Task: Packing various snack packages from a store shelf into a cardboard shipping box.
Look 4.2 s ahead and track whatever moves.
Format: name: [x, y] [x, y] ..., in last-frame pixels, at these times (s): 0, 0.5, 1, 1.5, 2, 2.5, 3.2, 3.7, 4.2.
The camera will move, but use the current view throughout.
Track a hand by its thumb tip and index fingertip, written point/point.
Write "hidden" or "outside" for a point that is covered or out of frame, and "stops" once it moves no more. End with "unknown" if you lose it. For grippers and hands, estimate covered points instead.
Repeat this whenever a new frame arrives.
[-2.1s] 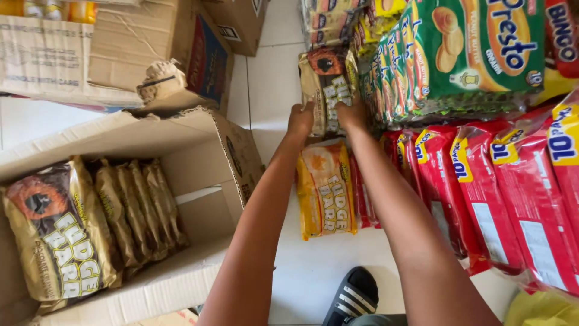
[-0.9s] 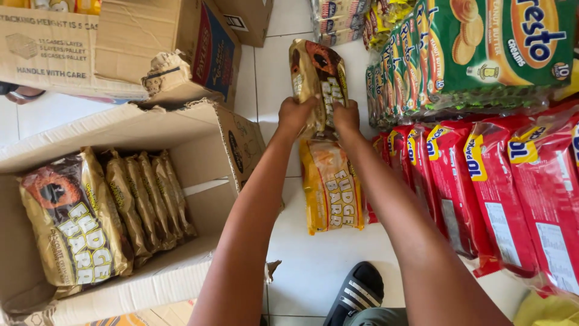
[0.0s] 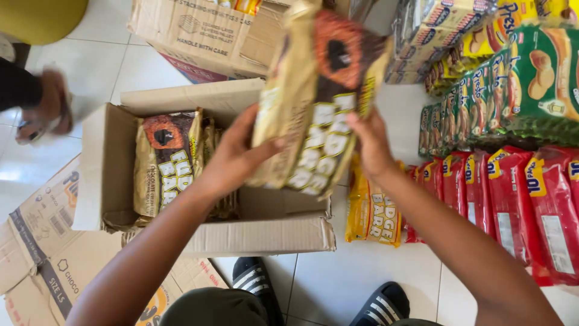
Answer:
gold Fudge Barr packs: [318, 101] [155, 169] [148, 173] [142, 171] [141, 171] [142, 173] [136, 175] stops
left hand: [282, 144]/[275, 103] [117, 190]/[125, 176] [119, 188]/[96, 171] [132, 174]/[108, 152] [134, 170]/[112, 147] [134, 173]/[120, 149] [337, 308]/[360, 304] outside outside
right hand: [352, 115]/[347, 95] [178, 169]/[188, 158] [164, 177]/[180, 164] [182, 181]/[196, 157] [161, 193]/[168, 161] [164, 199]/[169, 167] [199, 194]/[197, 222] [306, 274]/[317, 290] [388, 313]/[381, 325]

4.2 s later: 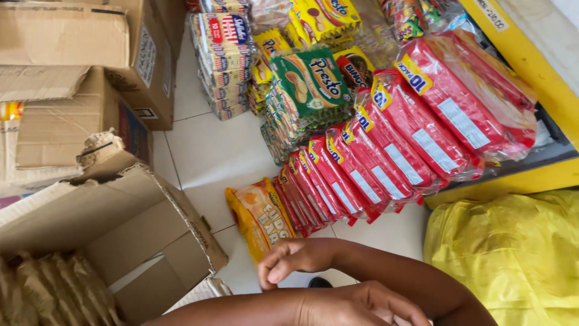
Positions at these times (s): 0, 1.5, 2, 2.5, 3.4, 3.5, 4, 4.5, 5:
red Fita cracker packs: [466, 98] [469, 103] [502, 113] [278, 170] [30, 242] [46, 237] [104, 207] [116, 206] [124, 205]
left hand: outside [412, 48]/[393, 66] [421, 83]/[423, 59] [196, 186]/[154, 81] [32, 266]/[30, 227] [46, 264]/[36, 227] [81, 213]/[82, 215] [91, 216]/[95, 215] [98, 216]/[101, 215]
right hand: [271, 279]/[277, 292] [492, 168]/[479, 149] [521, 179]/[507, 151] [374, 206]/[403, 147] [114, 217]/[79, 179] [115, 220]/[93, 185] [149, 186]/[140, 180] [151, 180]/[153, 184] [155, 184]/[157, 187]

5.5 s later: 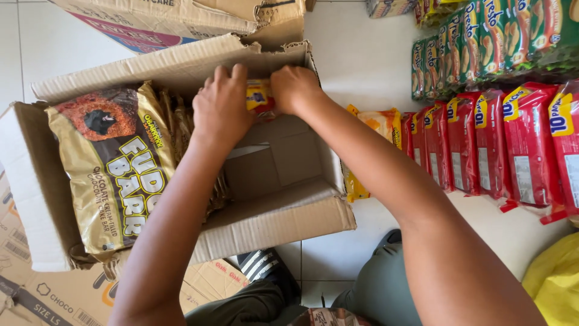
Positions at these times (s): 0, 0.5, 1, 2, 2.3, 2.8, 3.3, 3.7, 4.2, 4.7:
red Fita cracker packs: [258, 98] [245, 97] [245, 100] [246, 103] [247, 105] [245, 107] [247, 114] [240, 97] [234, 103] [269, 132]
left hand: [250, 114]/[238, 79] [234, 132]/[214, 86] [209, 100]/[211, 92] [209, 100]/[210, 98] [218, 109]/[217, 108] [210, 101]/[212, 103] [265, 86]/[262, 77] [262, 88]/[254, 77] [251, 91]/[249, 84] [263, 116]/[258, 112]
right hand: [278, 107]/[281, 93] [268, 107]/[266, 77] [266, 102]/[269, 85] [257, 105]/[255, 96] [262, 102]/[263, 93] [265, 98]/[264, 95] [306, 77]/[301, 62] [331, 85]/[321, 72] [280, 103]/[274, 93] [289, 101]/[282, 92]

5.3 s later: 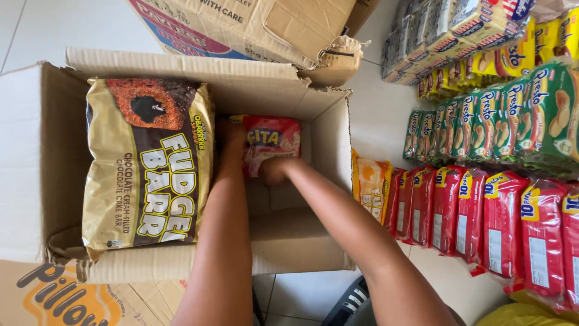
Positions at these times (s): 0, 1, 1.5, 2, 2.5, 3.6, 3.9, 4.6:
red Fita cracker packs: [268, 145] [272, 141] [269, 143] [271, 143] [278, 197] [278, 197] [278, 197] hidden
red Fita cracker packs: outside outside outside outside outside outside outside [260, 152]
left hand: [263, 138]/[257, 132] [255, 120]/[250, 116] [260, 124]/[254, 120] [274, 128]/[269, 125] [464, 234]/[451, 213] outside outside/[548, 231] [233, 149]/[234, 155]
right hand: [272, 165]/[265, 154] [296, 137]/[300, 136] [285, 142]/[285, 135] [292, 135]/[294, 124] outside/[571, 282] unknown

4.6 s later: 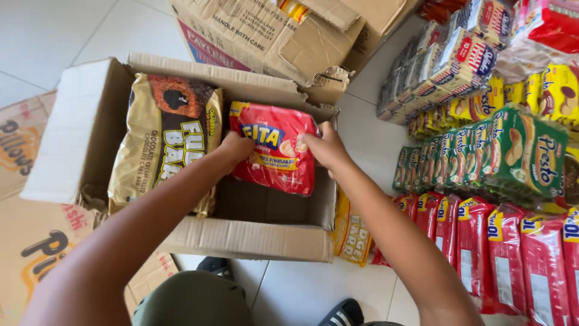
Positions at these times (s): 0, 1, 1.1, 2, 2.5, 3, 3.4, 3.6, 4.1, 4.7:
red Fita cracker packs: [273, 148] [257, 144] [255, 143] [262, 151] [264, 154] [275, 162] [273, 165] [273, 161] [264, 163] [262, 161]
left hand: [251, 145]/[251, 150] [243, 141]/[235, 139] [240, 141]/[227, 132] [256, 166]/[254, 162] [261, 168]/[256, 159] [262, 159]/[254, 148] [264, 158]/[254, 144] [260, 164]/[253, 152] [257, 180]/[255, 173] [279, 219]/[273, 217]
right hand: [302, 136]/[312, 133] [280, 133]/[291, 133] [284, 129]/[296, 128] [291, 127]/[285, 132] [299, 129]/[298, 132] [283, 134]/[290, 153] [281, 144]/[277, 156] [285, 141]/[278, 151] [278, 138]/[282, 147] [268, 152]/[272, 147]

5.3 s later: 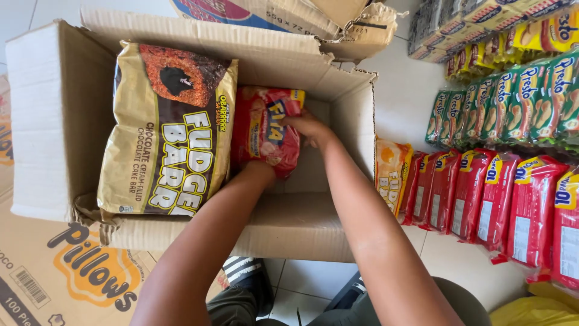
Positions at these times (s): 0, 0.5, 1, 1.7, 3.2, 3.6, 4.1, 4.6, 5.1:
gold Fudge Barr packs: [169, 129] [169, 129] [159, 128] [161, 142] hidden hidden hidden [108, 122] [108, 122]
red Fita cracker packs: [269, 129] [272, 125] [276, 133] [289, 159] [289, 159] [289, 159] [289, 159] [289, 159] hidden
red Fita cracker pack: hidden hidden hidden [560, 234] [560, 234] [549, 229] outside [368, 124] [248, 120]
left hand: [295, 184]/[289, 177] [291, 155]/[286, 152] [237, 113]/[252, 93] [228, 116]/[196, 51] outside outside outside [434, 113]/[419, 94] [234, 98]/[235, 91]
right hand: [280, 123]/[287, 109] [291, 92]/[273, 101] [263, 112]/[275, 88] [218, 144]/[226, 121] outside outside outside [531, 285]/[518, 223] [306, 183]/[307, 165]

